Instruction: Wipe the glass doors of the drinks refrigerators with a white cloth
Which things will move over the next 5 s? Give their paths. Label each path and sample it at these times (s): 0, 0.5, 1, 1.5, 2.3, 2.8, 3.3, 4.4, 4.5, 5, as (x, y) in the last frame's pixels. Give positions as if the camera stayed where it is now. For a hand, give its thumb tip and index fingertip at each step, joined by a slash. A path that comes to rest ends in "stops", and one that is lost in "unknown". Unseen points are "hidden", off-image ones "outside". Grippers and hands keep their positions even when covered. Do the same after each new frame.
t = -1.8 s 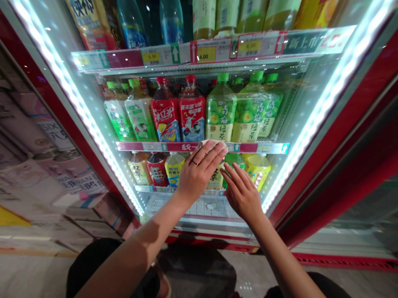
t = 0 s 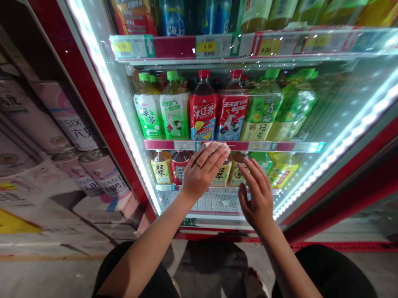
white cloth: (216, 151) (194, 149) (186, 140) (187, 150) (188, 161) (185, 160) (176, 160) (161, 160) (154, 158) (148, 157)
left hand: (216, 164)/(229, 151) (195, 163)/(206, 151) (188, 157)/(197, 140) (190, 164)/(198, 151) (190, 173)/(199, 164) (184, 171)/(193, 161) (176, 172)/(183, 162) (165, 172)/(171, 161) (156, 170)/(161, 158) (152, 169)/(156, 157)
right hand: (243, 183)/(242, 165) (222, 178)/(218, 158) (220, 177)/(215, 161) (220, 179)/(215, 163) (219, 181)/(215, 163) (219, 183)/(215, 166) (217, 186)/(214, 168) (206, 195)/(202, 177) (206, 195)/(201, 177) (197, 200)/(189, 182)

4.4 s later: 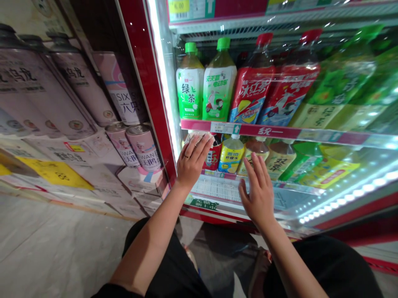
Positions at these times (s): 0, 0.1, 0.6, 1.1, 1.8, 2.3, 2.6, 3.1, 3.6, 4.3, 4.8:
white cloth: (200, 139) (193, 136) (188, 135) (188, 135) (178, 133) (175, 133) (177, 130) (179, 121) (182, 129) (173, 134) (177, 135)
left hand: (201, 152)/(213, 140) (192, 149)/(203, 135) (189, 148)/(198, 134) (189, 149)/(198, 136) (184, 146)/(188, 131) (182, 146)/(186, 131) (179, 143)/(186, 129) (181, 136)/(188, 120) (184, 143)/(191, 128) (177, 146)/(181, 129) (182, 146)/(187, 131)
right hand: (242, 180)/(247, 159) (242, 180)/(246, 159) (232, 183)/(232, 162) (219, 175)/(217, 152) (212, 171)/(209, 149) (208, 170)/(205, 147) (205, 173)/(200, 151) (207, 172)/(201, 150) (206, 176)/(201, 154) (209, 181)/(205, 160) (207, 183)/(202, 162)

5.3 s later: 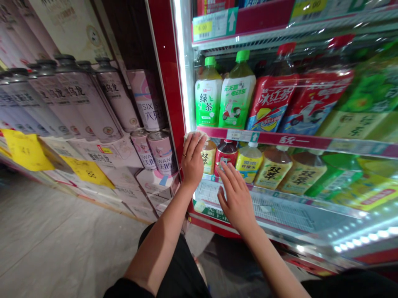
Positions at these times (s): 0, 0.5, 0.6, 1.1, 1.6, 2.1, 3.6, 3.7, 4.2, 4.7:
white cloth: (195, 138) (194, 130) (190, 131) (195, 138) (207, 154) (198, 137) (213, 144) (214, 149) (218, 152) (222, 153)
left hand: (197, 151)/(204, 136) (197, 144)/(204, 129) (194, 146)/(199, 128) (197, 150)/(203, 134) (207, 161)/(206, 152) (175, 152)/(167, 140) (195, 159)/(198, 142) (197, 160)/(200, 142) (200, 161)/(204, 144) (204, 162)/(208, 146)
right hand: (222, 188)/(219, 166) (229, 178)/(226, 156) (229, 177)/(227, 155) (228, 178)/(223, 156) (215, 155)/(206, 143) (197, 148)/(186, 146) (212, 155)/(200, 149) (214, 160)/(200, 155) (216, 162)/(205, 157) (219, 163)/(209, 156)

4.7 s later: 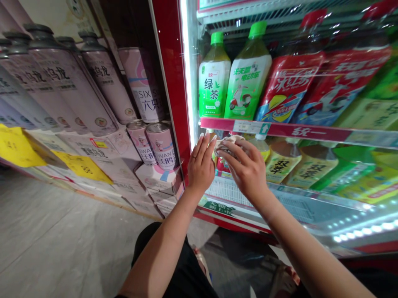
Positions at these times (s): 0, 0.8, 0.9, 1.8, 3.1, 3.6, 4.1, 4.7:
white cloth: (230, 147) (238, 141) (236, 146) (254, 138) (250, 148) (249, 149) (251, 151) (252, 149)
left hand: (209, 156)/(216, 139) (215, 157)/(217, 139) (216, 157)/(218, 139) (216, 160)/(225, 142) (219, 162)/(231, 145) (219, 163)/(231, 144) (221, 163)/(232, 145) (220, 164)/(233, 147)
right hand: (226, 157)/(215, 149) (239, 151)/(228, 140) (237, 154)/(225, 143) (251, 149)/(241, 137) (247, 157)/(237, 146) (245, 157)/(235, 148) (246, 160)/(237, 151) (250, 157)/(240, 146)

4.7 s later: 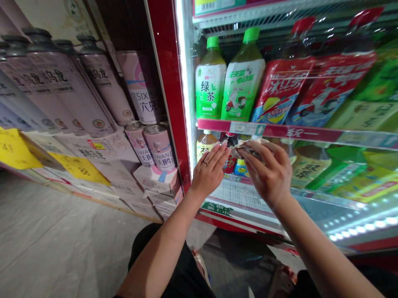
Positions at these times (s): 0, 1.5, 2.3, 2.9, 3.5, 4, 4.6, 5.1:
white cloth: (248, 150) (249, 152) (251, 154) (252, 154) (251, 156) stops
left hand: (217, 165)/(230, 148) (219, 166)/(232, 148) (220, 165)/(232, 148) (221, 166)/(233, 149) (222, 167)/(235, 150) stops
right hand: (246, 157)/(236, 147) (245, 161)/(235, 151) (245, 164)/(236, 156) (246, 164)/(239, 156) (246, 166)/(237, 157) stops

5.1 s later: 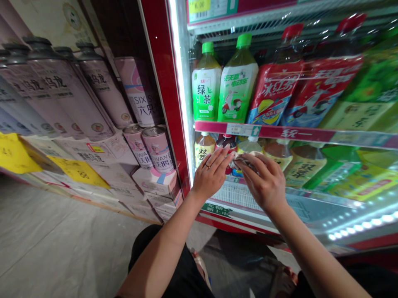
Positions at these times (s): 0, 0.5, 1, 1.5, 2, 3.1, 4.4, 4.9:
white cloth: (248, 159) (247, 161) (248, 162) (245, 167) (240, 172) (252, 169) (269, 171) (273, 171)
left hand: (220, 168)/(233, 152) (220, 169)/(233, 153) (221, 170)/(235, 154) (222, 170)/(236, 154) (222, 169)/(235, 154) (226, 171)/(242, 157) (237, 172)/(257, 159) (240, 175)/(262, 162)
right hand: (243, 168)/(233, 159) (244, 169)/(234, 161) (244, 171)/(236, 164) (242, 174)/(235, 167) (237, 178)/(231, 172) (250, 176)/(239, 169) (272, 182)/(258, 177) (270, 184)/(262, 174)

